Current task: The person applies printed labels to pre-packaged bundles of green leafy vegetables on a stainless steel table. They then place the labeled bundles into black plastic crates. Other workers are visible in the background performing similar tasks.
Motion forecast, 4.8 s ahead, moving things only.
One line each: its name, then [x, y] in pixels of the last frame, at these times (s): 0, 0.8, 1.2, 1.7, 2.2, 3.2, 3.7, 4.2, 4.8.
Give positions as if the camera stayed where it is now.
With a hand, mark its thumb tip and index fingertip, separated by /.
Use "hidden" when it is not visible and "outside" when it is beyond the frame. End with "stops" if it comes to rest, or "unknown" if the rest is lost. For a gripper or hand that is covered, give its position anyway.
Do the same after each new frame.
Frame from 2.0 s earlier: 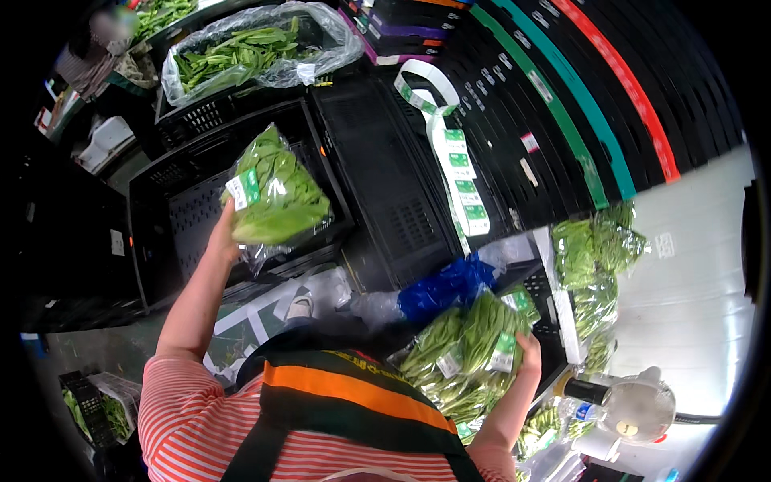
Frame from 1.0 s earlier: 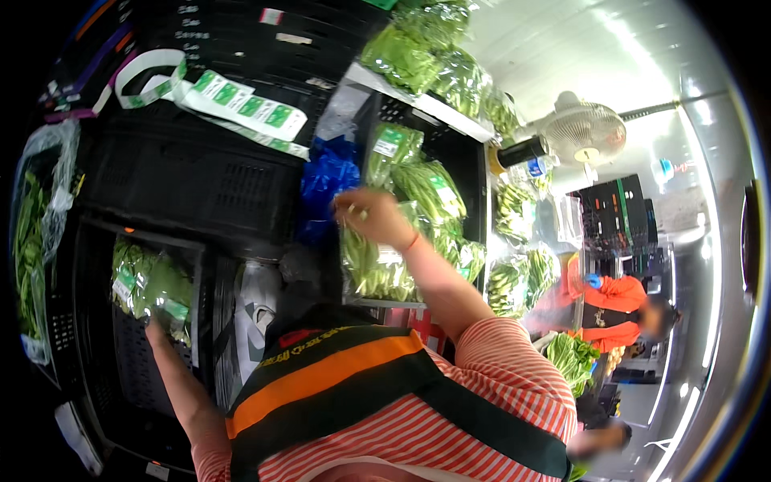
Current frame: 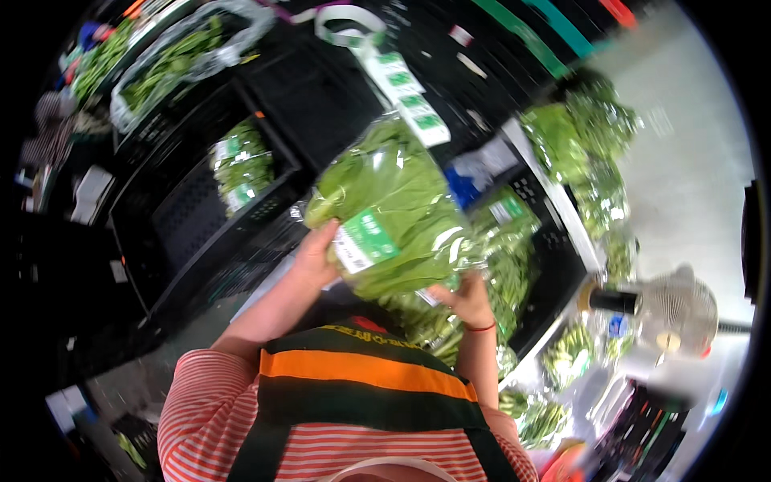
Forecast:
labeled bag of greens: [388, 211] [195, 186] stops
labeled bag of greens: [384, 256] [291, 198] [213, 225] [205, 217] stops
labeled bag of greens: hidden hidden hidden [429, 305] [416, 284] [163, 217] stops
labeled bag of greens: hidden hidden hidden hidden hidden [214, 217] [181, 254] [176, 250] [176, 250]
labeled bag of greens: hidden hidden hidden hidden hidden hidden hidden [492, 341] [257, 218]
left hand: [335, 234]/[346, 218] [250, 228]/[254, 189] [186, 229]/[187, 228] [229, 198]/[228, 187] [388, 292]/[391, 256] [209, 232]/[219, 217] [162, 243]/[157, 241] [345, 288]/[353, 257] [241, 227]/[253, 219]
right hand: [435, 279]/[454, 246] [319, 196]/[323, 190] [250, 265]/[250, 253] [479, 319]/[491, 306] [482, 267]/[479, 254] [237, 212]/[234, 201] [419, 257]/[423, 249] [489, 313]/[501, 301] [455, 304]/[466, 300]

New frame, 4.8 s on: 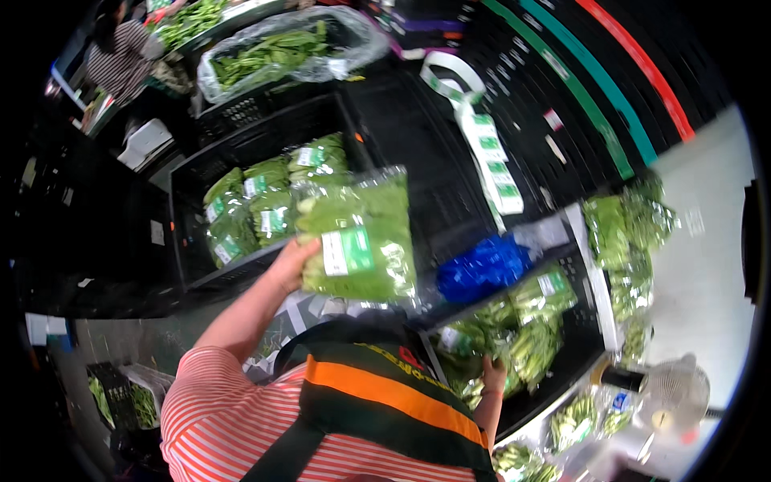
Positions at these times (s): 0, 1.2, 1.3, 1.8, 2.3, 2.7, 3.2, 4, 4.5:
labeled bag of greens: [355, 239] hidden hidden hidden hidden hidden [310, 150] stops
labeled bag of greens: [470, 340] [316, 176] [330, 174] [325, 187] stops
labeled bag of greens: hidden [501, 466] [501, 466] [518, 466] [471, 334] [284, 188] [261, 168] stops
labeled bag of greens: [575, 421] [575, 421] [575, 421] [575, 421] [575, 421] [580, 425] [383, 257] [263, 203] [266, 216]
labeled bag of greens: hidden [491, 380] [491, 380] [491, 380] [491, 380] [491, 380] [484, 376] [475, 371] [486, 371]
left hand: [323, 240]/[333, 235] [305, 175]/[298, 168] [347, 204]/[345, 189] [490, 409]/[502, 400] [449, 334]/[455, 325] [247, 194]/[250, 192] [338, 253]/[348, 227] [300, 218]/[292, 201] [437, 349]/[441, 342]
right hand: [486, 356]/[495, 355] [537, 434]/[545, 437] [527, 467]/[524, 475] [531, 480]/[527, 480] [567, 438]/[562, 443] [583, 438]/[581, 435] [410, 298]/[424, 275] [509, 374]/[504, 386] [509, 382]/[516, 374]

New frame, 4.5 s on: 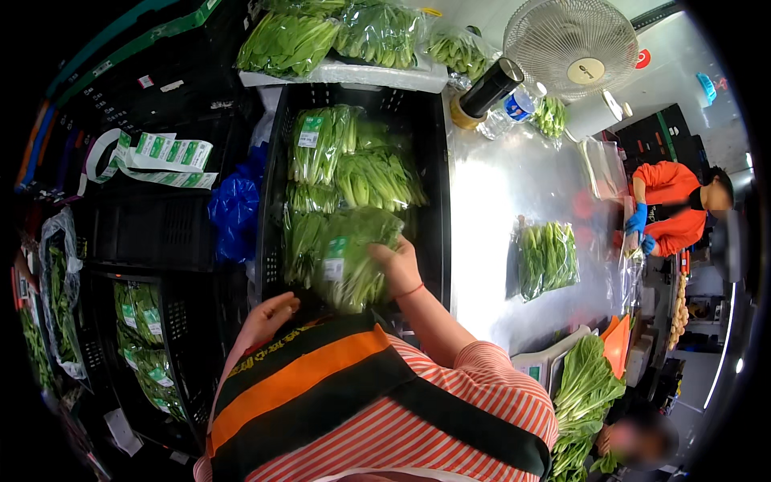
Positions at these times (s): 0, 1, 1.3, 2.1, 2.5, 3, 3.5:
black plastic crate: [145, 355] [145, 355] [145, 355] [146, 365] [158, 361] [184, 381] [189, 373]
labeled bag of greens: [355, 259] [152, 395] stops
labeled bag of greens: [379, 178] [328, 145] [214, 206] [186, 408] stops
left hand: [287, 309]/[290, 296] [141, 436]/[143, 435] [169, 371]/[169, 346] [203, 438]/[196, 450] [211, 442]/[209, 446] [239, 465]/[235, 465] [250, 443]/[252, 433]
right hand: [372, 248]/[372, 233] [341, 124]/[347, 106] [247, 212]/[247, 185] [152, 288]/[147, 278] [147, 268]/[132, 251] [179, 272]/[176, 265] [168, 287]/[167, 282]

